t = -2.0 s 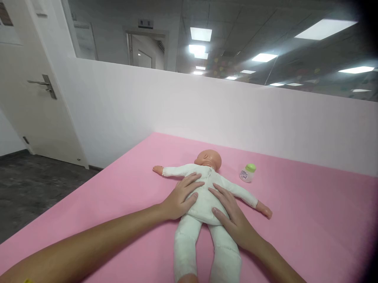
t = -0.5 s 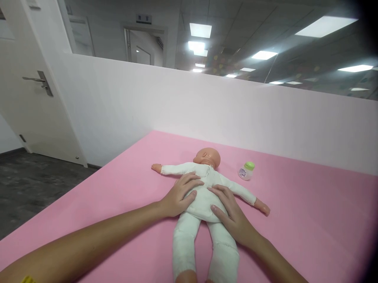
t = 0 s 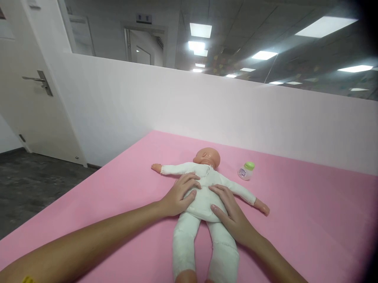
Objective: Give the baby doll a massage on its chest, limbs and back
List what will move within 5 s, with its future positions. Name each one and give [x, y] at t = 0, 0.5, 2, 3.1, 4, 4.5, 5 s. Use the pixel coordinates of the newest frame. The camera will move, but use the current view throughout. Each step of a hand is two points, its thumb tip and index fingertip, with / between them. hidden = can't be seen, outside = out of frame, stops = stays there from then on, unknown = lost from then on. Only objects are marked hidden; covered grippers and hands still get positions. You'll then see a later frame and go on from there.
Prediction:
right hand: [213, 205]/[209, 190] [214, 204]/[213, 200] stops

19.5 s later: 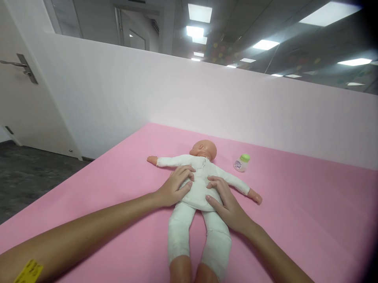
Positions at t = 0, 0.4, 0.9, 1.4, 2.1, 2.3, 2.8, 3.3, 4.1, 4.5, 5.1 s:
left hand: [191, 183]/[194, 183] [191, 182]/[194, 183] [191, 182]/[194, 183] [191, 182]/[194, 183] [191, 182]/[195, 182] [192, 182]/[201, 177] stops
right hand: [208, 195]/[208, 190] [208, 196]/[208, 191] [209, 196]/[208, 190] [209, 196]/[208, 190] [208, 196]/[207, 188] [208, 196]/[205, 182] [206, 195]/[202, 179] [207, 196]/[201, 180] unknown

